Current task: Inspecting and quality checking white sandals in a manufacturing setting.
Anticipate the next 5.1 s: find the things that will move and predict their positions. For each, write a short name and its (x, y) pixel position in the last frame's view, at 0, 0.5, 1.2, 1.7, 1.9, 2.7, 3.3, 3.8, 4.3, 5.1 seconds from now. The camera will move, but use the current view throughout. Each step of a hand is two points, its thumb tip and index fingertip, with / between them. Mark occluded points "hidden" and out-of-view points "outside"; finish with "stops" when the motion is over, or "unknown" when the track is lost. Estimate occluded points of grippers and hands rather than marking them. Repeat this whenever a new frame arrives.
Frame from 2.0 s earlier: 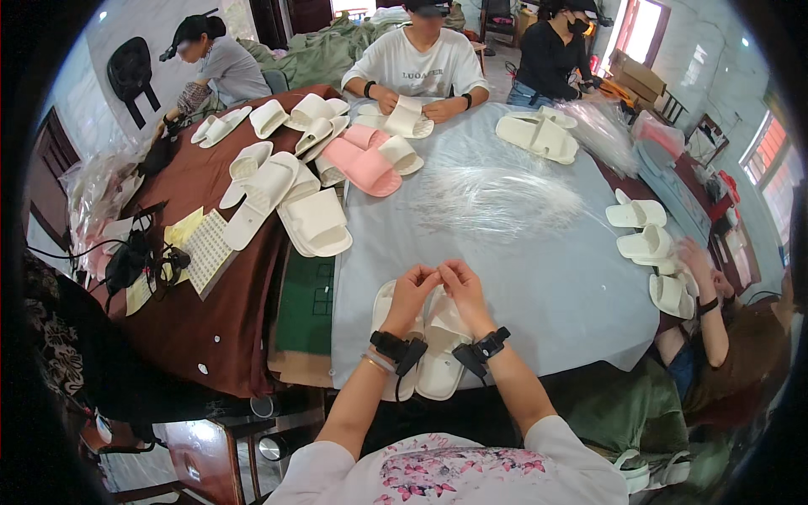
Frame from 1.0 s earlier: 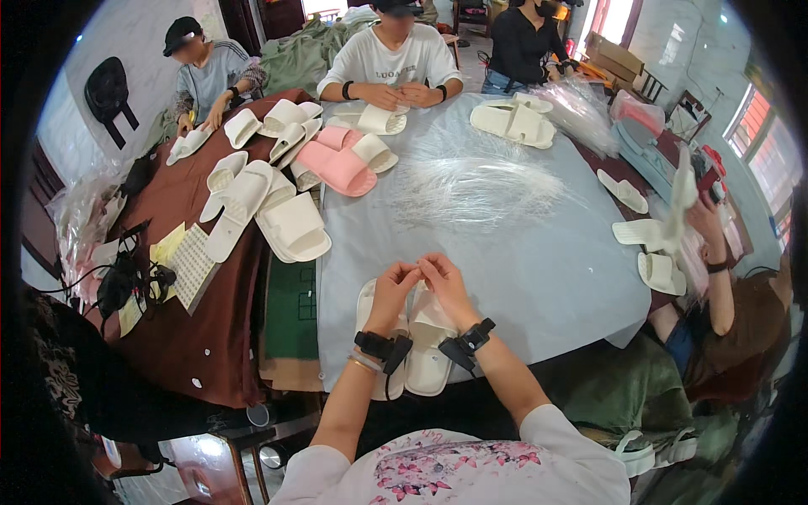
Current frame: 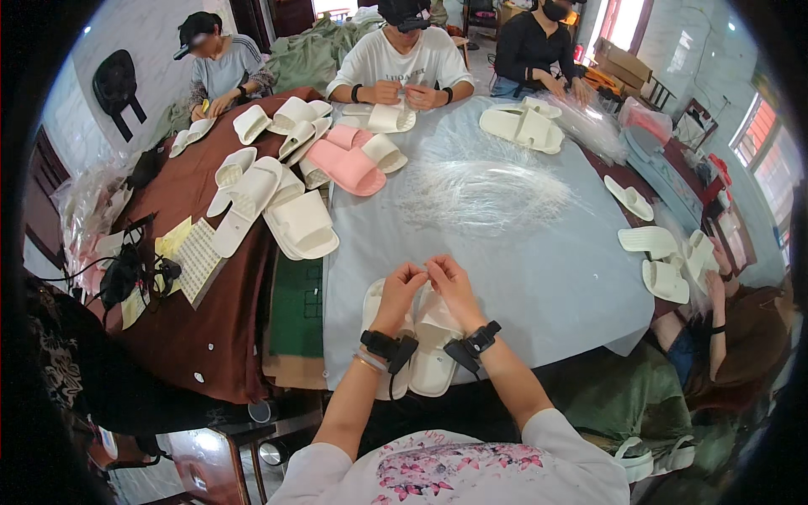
white slide sandal: (385, 341) (385, 341) (385, 341) (385, 341) (385, 341) (395, 344) (616, 275) stops
white slide sandal: (434, 337) (434, 337) (434, 337) (434, 337) (434, 337) (439, 318) (616, 241) (622, 237) stops
white slide sandal: (247, 206) (247, 206) (247, 206) (247, 206) (247, 206) (247, 206) (247, 206) (247, 206) (245, 188) (461, 294)
white slide sandal: (230, 179) (230, 179) (230, 179) (230, 179) (230, 179) (230, 179) (230, 179) (230, 179) (231, 172) (480, 298)
left hand: (425, 273)/(426, 275) (426, 273)/(427, 275) (427, 273)/(428, 274) (424, 273)/(424, 274) (425, 271)/(423, 268) (383, 367)/(365, 345) (340, 331)/(330, 304) (247, 236)/(224, 214) (233, 215)/(215, 212) (404, 372)/(423, 331)
right hand: (435, 263)/(430, 263) (442, 260)/(438, 260) (441, 260)/(435, 261) (430, 266)/(426, 267) (431, 264)/(426, 260) (404, 370)/(402, 344) (616, 302)/(625, 286) (514, 327)/(516, 315) (513, 328)/(516, 316) (493, 348)/(521, 305)

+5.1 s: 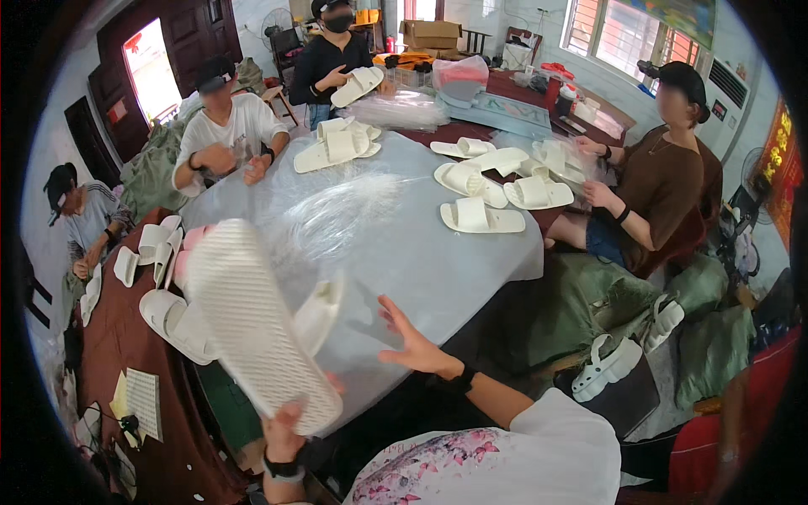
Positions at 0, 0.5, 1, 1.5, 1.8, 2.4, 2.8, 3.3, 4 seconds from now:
white slide sandal: (259, 326) (338, 345) (377, 342) (351, 355) stops
white slide sandal: (316, 318) (314, 350) (314, 372) (309, 372) stops
thin clear plastic tie: hidden hidden hidden hidden hidden (344, 360) (409, 396) (424, 389) (419, 397)
left hand: (292, 406)/(299, 366) (364, 430)/(383, 397) (406, 385)/(387, 357) (358, 393)/(302, 365) (358, 394)/(304, 367) (313, 354)/(334, 339) (295, 308)/(297, 313) (311, 409)/(321, 405) (413, 417)/(424, 417)
right hand: (383, 349)/(387, 300) (363, 375)/(361, 328) (403, 325)/(405, 308) (361, 342)/(347, 315) (312, 302)/(304, 299) (356, 384)/(349, 379) (448, 416)/(448, 417) (479, 333)/(478, 335) (619, 364)/(614, 361)

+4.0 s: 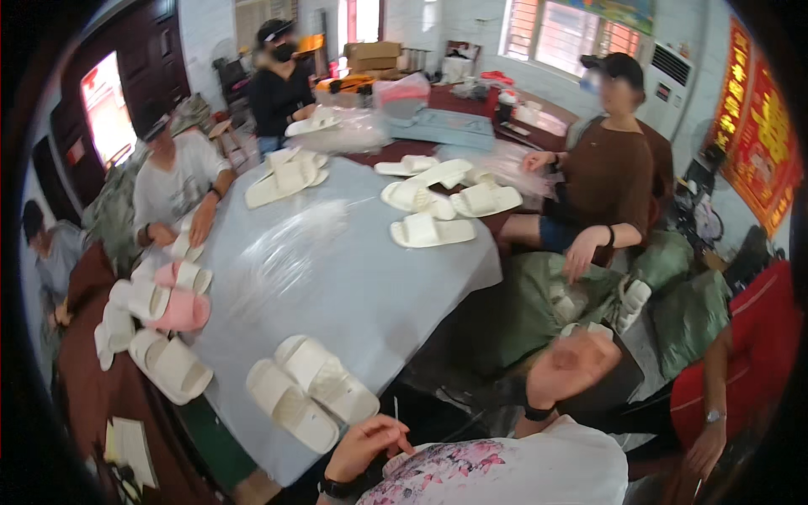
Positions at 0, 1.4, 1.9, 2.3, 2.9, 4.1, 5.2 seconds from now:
white slide sandal: (326, 379) (326, 379) (326, 379) (330, 381) (328, 385) (299, 395) (299, 395)
thin clear plastic tie: (395, 410) (266, 358) (312, 353) (322, 367) (328, 375) (289, 345) (267, 353)
left hand: (394, 430)/(404, 429) (272, 382)/(263, 373) (291, 338)/(293, 336) (318, 357)/(312, 357) (326, 379)/(325, 369) (283, 344)/(275, 335) (263, 359)/(265, 358)
right hand: (584, 347)/(579, 344) (271, 348)/(272, 351) (339, 362)/(336, 363) (337, 371)/(335, 374) (332, 380)/(326, 370) (306, 353)/(295, 339) (271, 343)/(266, 345)

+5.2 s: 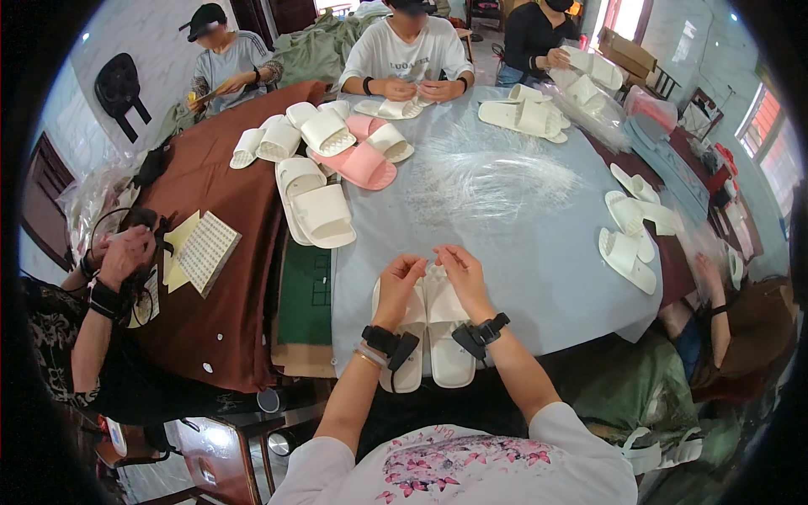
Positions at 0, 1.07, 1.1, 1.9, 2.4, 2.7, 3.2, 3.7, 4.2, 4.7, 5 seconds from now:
thin clear plastic tie: (431, 260) (427, 260) (427, 260) (425, 261) (425, 260) (423, 263) (423, 260) (423, 260) (426, 263) (442, 272) (438, 274)
left hand: (422, 262)/(424, 262) (421, 264)/(425, 264) (421, 264)/(425, 264) (420, 264)/(423, 265) (420, 265)/(423, 266) (421, 260)/(423, 264) (421, 259)/(423, 262) (418, 259)/(420, 261) (419, 261)/(423, 261) (432, 272)/(433, 277) (435, 276)/(435, 282)
right hand: (442, 255)/(435, 252) (435, 260)/(430, 257) (435, 260)/(430, 257) (434, 261)/(433, 260) (430, 261)/(432, 260) (576, 255)/(565, 253) unknown

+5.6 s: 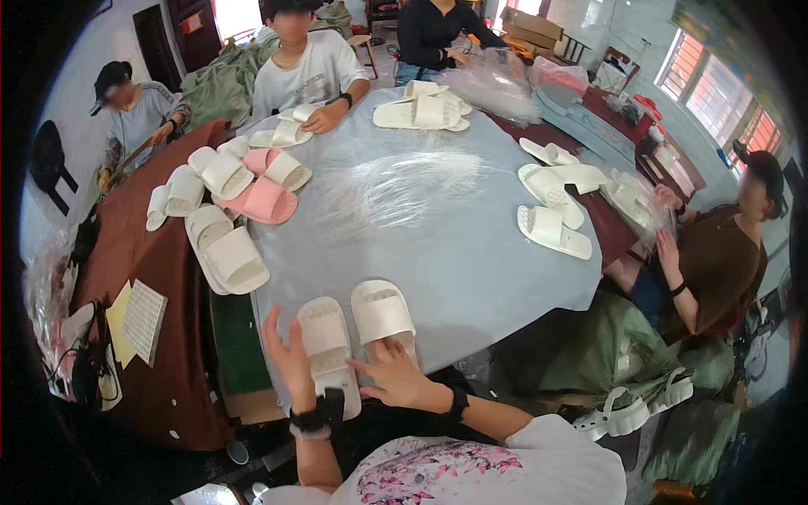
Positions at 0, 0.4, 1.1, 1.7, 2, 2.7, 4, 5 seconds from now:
white slide sandal: (386, 331) (414, 302) (567, 182) stops
white slide sandal: (328, 353) (382, 344) (580, 230) stops
cream slide sandal: (235, 259) (235, 259) (233, 257) (357, 355) (424, 349) (377, 331) stops
cream slide sandal: (210, 237) (210, 237) (209, 237) (310, 324) (294, 337) (319, 336) stops
thin clear plastic tie: hidden hidden hidden hidden hidden (373, 242) (389, 377) (352, 342)
left hand: (299, 325)/(286, 313) (378, 386)/(365, 360) (237, 264)/(227, 264) (338, 378)/(353, 368) (306, 385)/(308, 375) (327, 395)/(313, 385) (360, 343)/(374, 354) (340, 351)/(346, 348)
right hand: (365, 389)/(352, 360) (402, 356)/(403, 338) (467, 339)/(463, 334) (389, 391)/(378, 384) (495, 331)/(485, 331) (372, 251)/(376, 248) (423, 403)/(416, 401) (370, 320)/(361, 313)

